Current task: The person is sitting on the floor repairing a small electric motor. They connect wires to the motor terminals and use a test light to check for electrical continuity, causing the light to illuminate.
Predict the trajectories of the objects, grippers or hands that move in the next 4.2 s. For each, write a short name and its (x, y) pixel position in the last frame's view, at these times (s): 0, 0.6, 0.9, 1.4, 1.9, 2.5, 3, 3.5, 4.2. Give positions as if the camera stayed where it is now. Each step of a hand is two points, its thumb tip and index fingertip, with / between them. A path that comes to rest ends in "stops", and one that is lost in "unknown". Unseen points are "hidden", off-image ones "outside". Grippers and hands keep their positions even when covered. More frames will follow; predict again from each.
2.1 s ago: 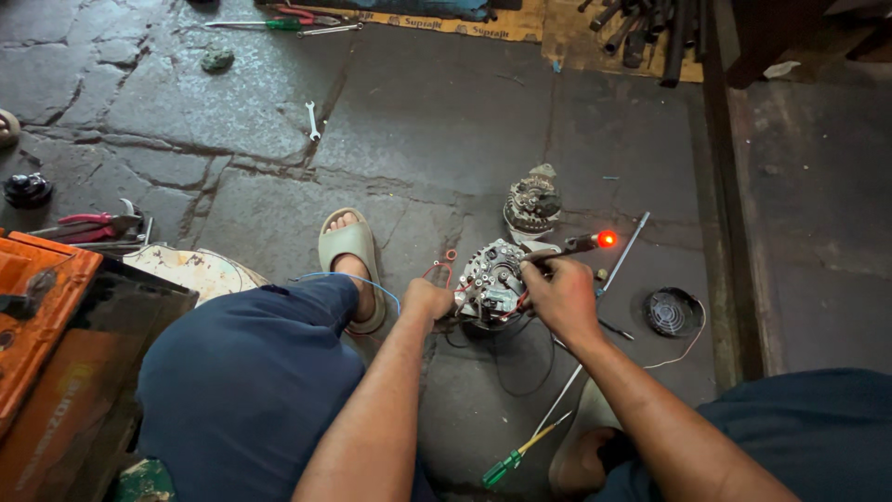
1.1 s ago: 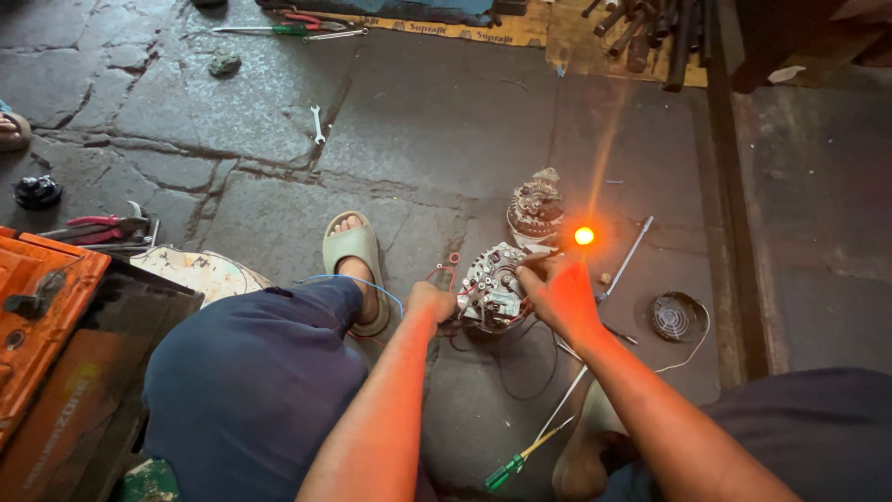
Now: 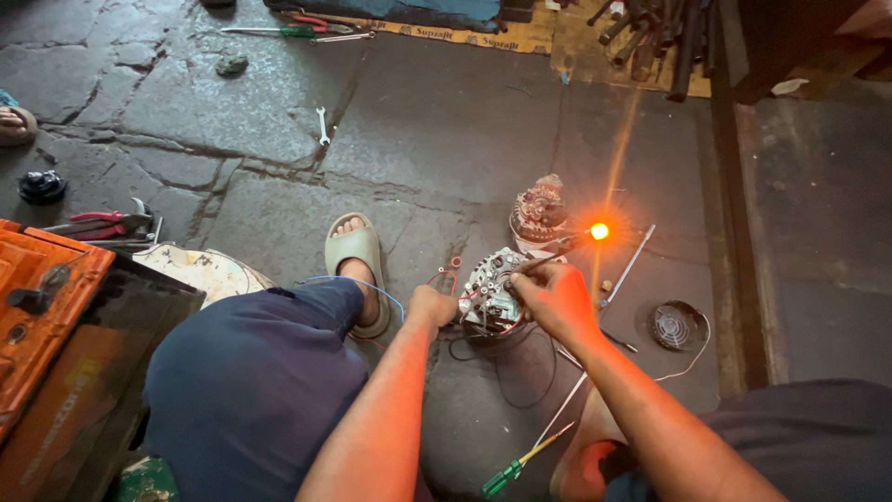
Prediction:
test light with orange bulb and leads: (557, 252) (542, 254) stops
left hand: (454, 305)/(441, 303) (456, 303)/(453, 308) (457, 307)/(456, 310) (459, 304)/(457, 308) (454, 308)/(451, 309) (448, 313)/(435, 312) (449, 312)/(436, 312) (451, 308)/(436, 314) (459, 307)/(454, 317)
right hand: (514, 276)/(512, 278) (509, 292)/(510, 289) stops

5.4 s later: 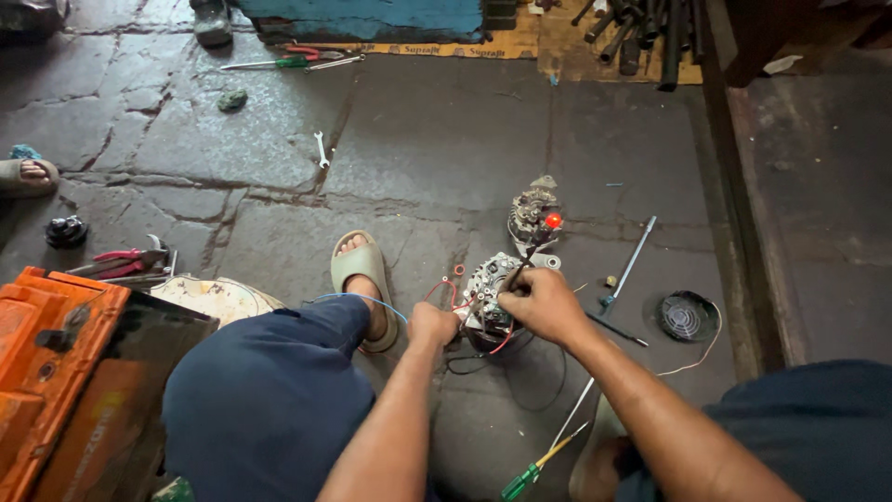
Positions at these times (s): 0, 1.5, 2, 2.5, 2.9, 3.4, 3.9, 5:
left hand: (457, 317)/(441, 323) (466, 312)/(458, 318) stops

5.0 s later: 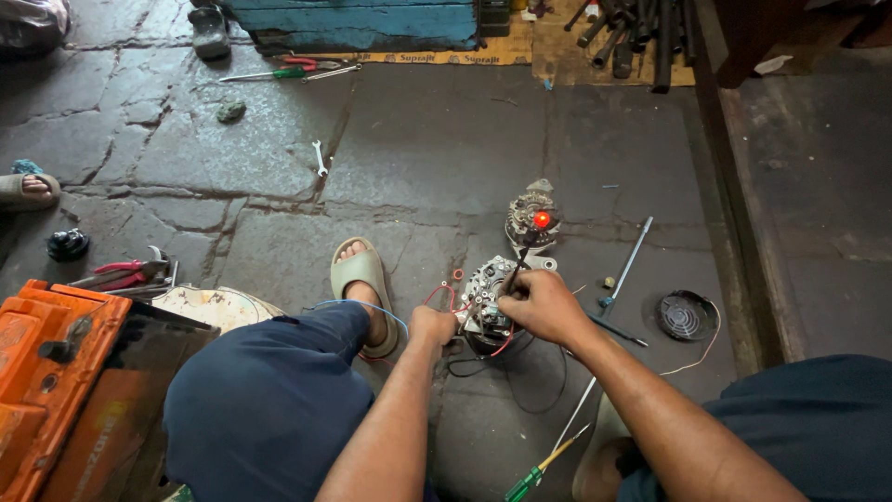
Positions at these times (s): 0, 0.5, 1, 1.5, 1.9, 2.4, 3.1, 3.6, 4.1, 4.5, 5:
test light with orange bulb and leads: (523, 255) (522, 255) (522, 256) (522, 255) (522, 254) (521, 254) (523, 255) (548, 245) (575, 278) (606, 283) (570, 255)
right hand: (504, 300)/(509, 298) (503, 302)/(505, 297) (503, 301)/(507, 298) (502, 302)/(503, 297) (504, 300)/(508, 297) (502, 300)/(505, 295) (503, 301)/(508, 297) (525, 282)/(522, 291) (569, 278)/(571, 286) (566, 296)/(567, 307) (510, 291)/(512, 293)

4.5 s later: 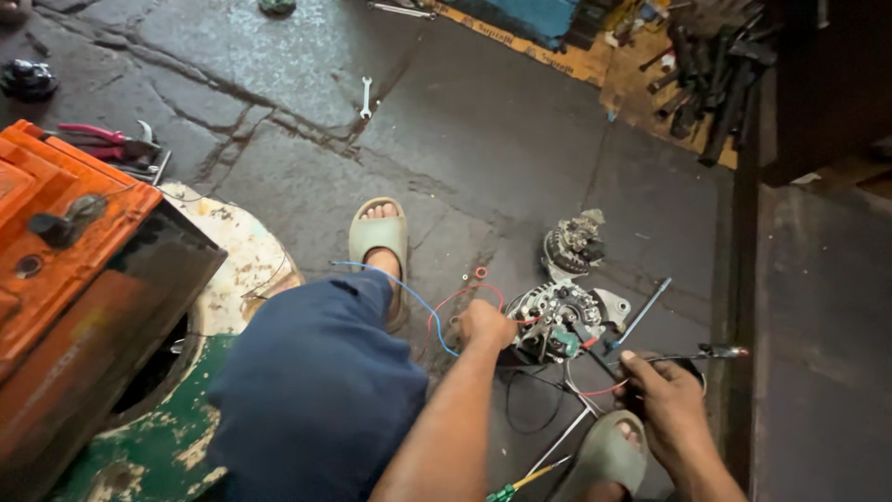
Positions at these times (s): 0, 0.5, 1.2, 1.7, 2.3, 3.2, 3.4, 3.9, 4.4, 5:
test light with orange bulb and leads: (676, 357) (685, 331) (702, 330) (779, 325) outside outside outside (693, 347) (658, 344) (629, 333)
left hand: (507, 324)/(488, 320) (488, 334)/(471, 332) (480, 332)/(453, 324) (481, 330)/(453, 324) (486, 324)/(445, 321) (483, 325)/(454, 319) (491, 322)/(466, 316) (481, 329)/(461, 325) (490, 333)/(469, 330) (493, 338)/(489, 340)
right hand: (629, 355)/(622, 365) (612, 346)/(606, 346) (644, 334)/(637, 347) (729, 328)/(740, 329) outside outside (841, 412)/(818, 387) (637, 332)/(630, 332) (604, 344)/(605, 343) (578, 328)/(571, 329)

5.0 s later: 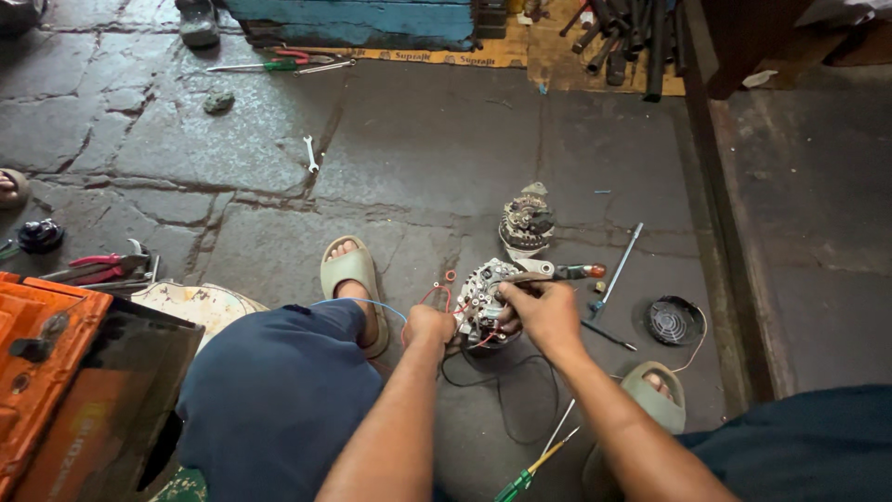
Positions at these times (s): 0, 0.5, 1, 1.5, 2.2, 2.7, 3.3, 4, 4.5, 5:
right hand: (504, 286)/(502, 290) (500, 284)/(500, 286) (503, 276)/(500, 282) (502, 277)/(500, 283) (501, 280)/(500, 284) (500, 283)/(499, 286) (503, 277)/(503, 283) (506, 273)/(506, 273) stops

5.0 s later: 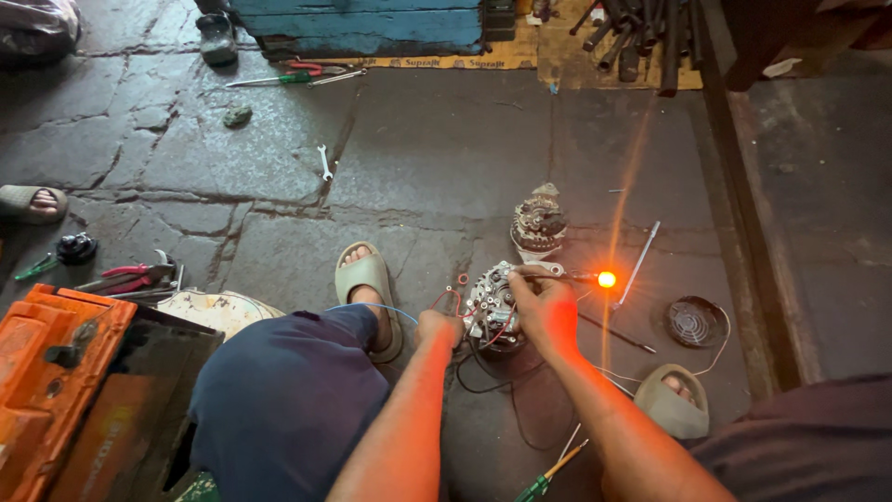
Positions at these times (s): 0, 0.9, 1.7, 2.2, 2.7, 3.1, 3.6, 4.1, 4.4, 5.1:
test light with orange bulb and leads: (562, 276) (560, 276) (555, 273) (538, 269) (524, 271) (592, 250) (590, 247) (608, 231) (605, 231) (602, 222)
thin blue wire: (396, 311) (393, 308) (395, 307) (400, 322) (415, 335) (415, 338) (414, 333) (422, 335) stops
left hand: (458, 325)/(454, 327) (454, 323)/(449, 327) (458, 322)/(444, 332) (464, 328)/(454, 339) (470, 334)/(462, 344) (469, 337)/(471, 350) stops
right hand: (513, 275)/(510, 275) (510, 276)/(508, 274) (510, 273)/(508, 275) (495, 280)/(498, 276) (484, 284)/(495, 282) (529, 272)/(530, 280) (557, 299)/(561, 307) (566, 283)/(567, 290) (578, 290)/(567, 286) (573, 281)/(567, 272)

